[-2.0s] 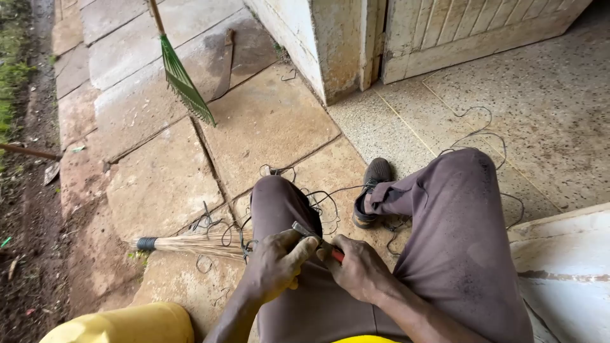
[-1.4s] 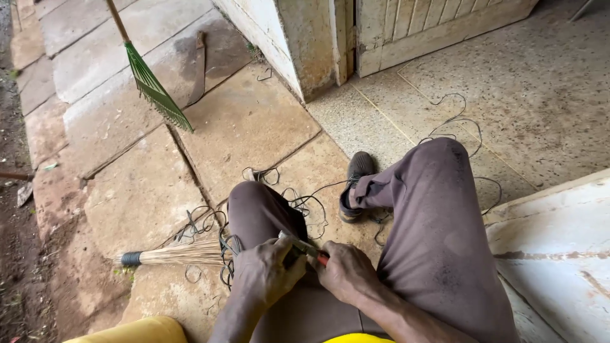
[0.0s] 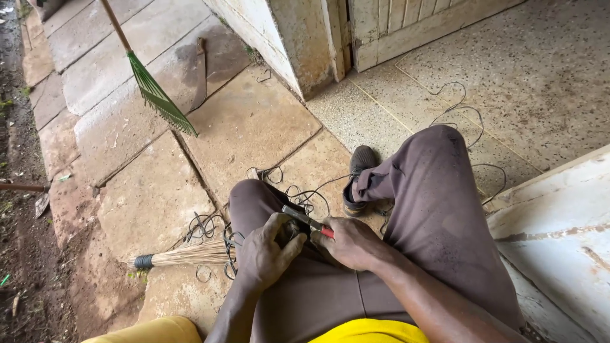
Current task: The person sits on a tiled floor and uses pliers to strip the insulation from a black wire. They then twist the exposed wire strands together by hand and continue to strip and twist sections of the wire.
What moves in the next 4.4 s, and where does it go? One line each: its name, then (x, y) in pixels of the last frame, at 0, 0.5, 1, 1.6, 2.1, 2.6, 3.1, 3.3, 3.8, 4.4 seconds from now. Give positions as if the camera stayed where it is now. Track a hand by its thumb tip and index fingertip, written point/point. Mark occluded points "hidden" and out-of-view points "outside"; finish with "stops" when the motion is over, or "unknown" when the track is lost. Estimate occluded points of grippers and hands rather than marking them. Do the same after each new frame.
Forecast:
red-handled pliers: (318, 227) (332, 210) (330, 210) (327, 213) (327, 215) (327, 217) (326, 218) (325, 219) stops
black insulated wire bundle: (289, 230) (285, 223) (282, 224) (279, 223) (285, 220) (281, 220) (274, 218) (272, 215) (269, 218) (271, 221)
left hand: (302, 238)/(289, 221) (302, 233)/(289, 214) (284, 234)/(288, 211) (286, 239)/(279, 221) (288, 233)/(289, 215) (277, 226)/(290, 210) (264, 223)/(278, 201) (262, 221)/(278, 200) (264, 230)/(281, 199) (267, 234)/(283, 201)
right hand: (314, 236)/(324, 228) (322, 221)/(333, 234) (323, 223)/(334, 236) (322, 227)/(329, 237) (316, 227)/(330, 243) (316, 227)/(331, 243) (316, 229)/(330, 244) stops

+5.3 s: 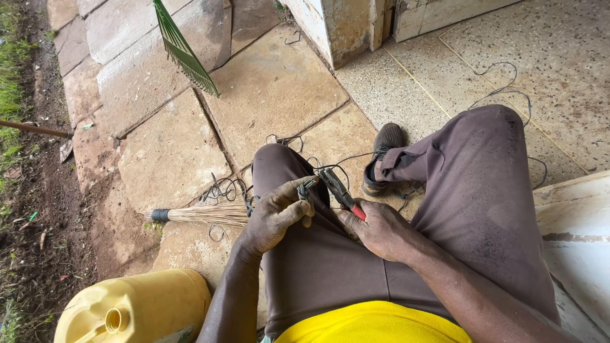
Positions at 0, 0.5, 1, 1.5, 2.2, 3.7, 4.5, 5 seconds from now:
red-handled pliers: (349, 202) (350, 203) (351, 201) (351, 167) (354, 168) (327, 188) (336, 192) (355, 164)
black insulated wire bundle: (303, 191) (302, 192) (305, 191) (319, 193) (317, 189) (295, 179) (299, 180) (315, 185)
left hand: (305, 206)/(314, 179) (302, 207)/(317, 179) (301, 205)/(314, 184) (311, 208)/(320, 191) (311, 201)/(317, 182) (295, 191)/(298, 162) (314, 194)/(297, 168) (339, 206)/(320, 194)
right hand: (341, 213)/(352, 225) (347, 212)/(354, 212) (348, 211)/(354, 209) (335, 185)/(343, 190) (336, 192)/(342, 194) (327, 196)/(343, 166) (327, 197)/(341, 198) (359, 163)/(369, 152)

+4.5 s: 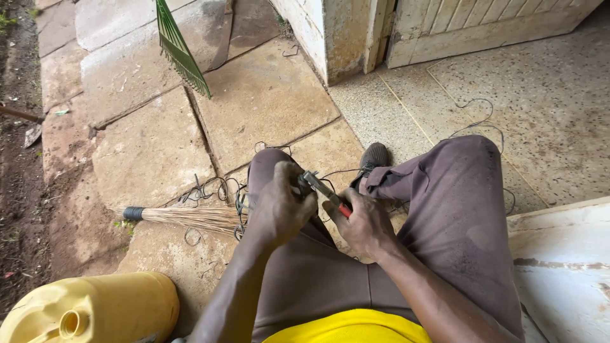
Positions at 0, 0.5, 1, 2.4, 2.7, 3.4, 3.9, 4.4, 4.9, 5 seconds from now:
red-handled pliers: (335, 199) (354, 174) (373, 155) (357, 153) (356, 169) (363, 179) (356, 183) (347, 182) (342, 186) (343, 189)
black insulated wire bundle: (301, 184) (314, 191) (321, 179) (322, 159) (319, 178) (319, 174) (316, 177) (314, 180) (312, 173) (314, 171)
left hand: (315, 198)/(300, 172) (338, 212)/(319, 200) (343, 181)/(329, 192) (340, 148)/(328, 163) (340, 189)/(325, 180) (333, 182)/(320, 166) (327, 186)/(320, 174) (325, 185)/(311, 184) (321, 177)/(309, 176) (323, 181)/(311, 173)
right hand: (326, 203)/(338, 206) (358, 173)/(368, 165) (377, 161)/(385, 154) (369, 162)/(378, 164) (368, 182)/(373, 169) (367, 190)/(364, 179) (363, 196)/(371, 192) (347, 187)/(362, 194) (333, 192)/(348, 214) (335, 199)/(348, 222)

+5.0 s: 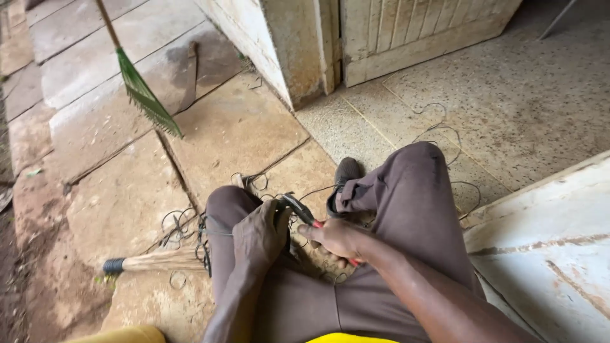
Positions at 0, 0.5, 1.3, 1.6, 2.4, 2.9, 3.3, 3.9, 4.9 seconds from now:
red-handled pliers: (309, 218) (313, 230) (317, 234) (321, 233) (304, 248) (293, 260) (286, 258) (289, 249) (287, 241)
black insulated wire bundle: (279, 205) (278, 213) (265, 217) (250, 221) (248, 230) (261, 239) (262, 238) (258, 232) (256, 222)
left hand: (289, 213)/(277, 206) (286, 219)/(281, 212) (260, 221)/(267, 207) (238, 222)/(254, 208) (233, 219)/(267, 207) (249, 221)/(286, 204) (251, 222)/(287, 208) (241, 219)/(278, 226) (241, 216)/(256, 231)
right hand: (302, 229)/(318, 250) (301, 235)/(313, 264) (313, 246)/(328, 261) (315, 248)/(321, 257) (305, 262)/(299, 283) (301, 267)/(277, 293) (297, 260)/(276, 298) (293, 242)/(293, 256) (283, 255)/(293, 270)

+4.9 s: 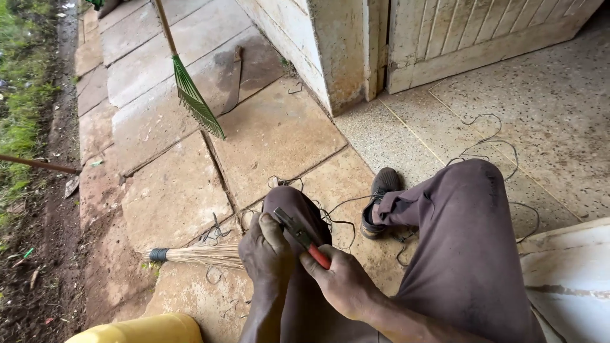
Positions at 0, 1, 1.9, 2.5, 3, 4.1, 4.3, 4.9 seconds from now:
red-handled pliers: (309, 245) (312, 261) (324, 260) (324, 253) (330, 264) (298, 270) (299, 268) (309, 262)
black insulated wire bundle: (278, 225) (280, 229) (279, 232) (279, 226) (277, 220) (263, 224) (267, 226) (269, 190)
left hand: (264, 219)/(278, 234) (272, 197)/(277, 217) (270, 198)/(272, 198) (273, 197)/(269, 205) (266, 192)/(274, 202) (255, 208)/(272, 234) (271, 201)/(274, 210) (266, 174)/(273, 192)
right hand: (305, 259)/(314, 274) (322, 294)/(313, 292) (334, 297)/(324, 282) (335, 283)/(328, 278) (349, 296)/(343, 293) (311, 297)/(305, 295) (312, 297)/(307, 294) (322, 299)/(307, 290)

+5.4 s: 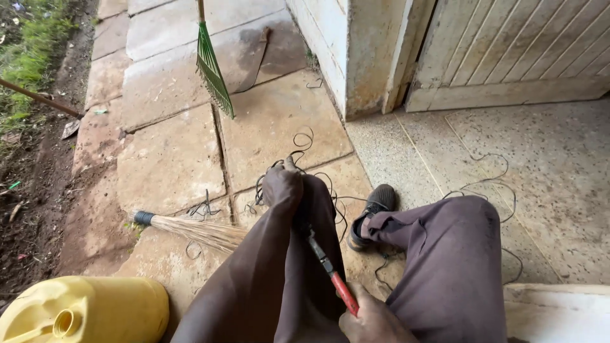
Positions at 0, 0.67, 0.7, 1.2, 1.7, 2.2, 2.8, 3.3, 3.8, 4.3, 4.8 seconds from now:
red-handled pliers: (331, 271) (348, 247) (346, 246) (327, 237) (318, 233) (308, 237) (313, 243) (329, 241) (352, 228) (321, 258) (329, 250)
black insulated wire bundle: (290, 171) (286, 178) (286, 177) (286, 175) (291, 175) (279, 178) (279, 171) (276, 184) (276, 210) (286, 185) (277, 201)
left hand: (287, 158)/(293, 182) (279, 162)/(282, 181) (280, 162)/(281, 181) (283, 164)/(287, 189) (292, 170)/(290, 193) (273, 164)/(275, 188) (273, 156)/(279, 181) (263, 172)/(272, 188) (256, 194)/(274, 210) (277, 181)/(295, 205) (266, 176)/(276, 182)
right hand: (349, 321)/(341, 290) (354, 277)/(352, 247) (351, 272)/(352, 241) (336, 263)/(342, 223) (338, 251)/(330, 223) (306, 273)/(306, 267) (313, 285)/(307, 276) (331, 243)/(335, 258) (334, 258)/(346, 255) (327, 288)/(324, 269) (323, 284)/(328, 266)

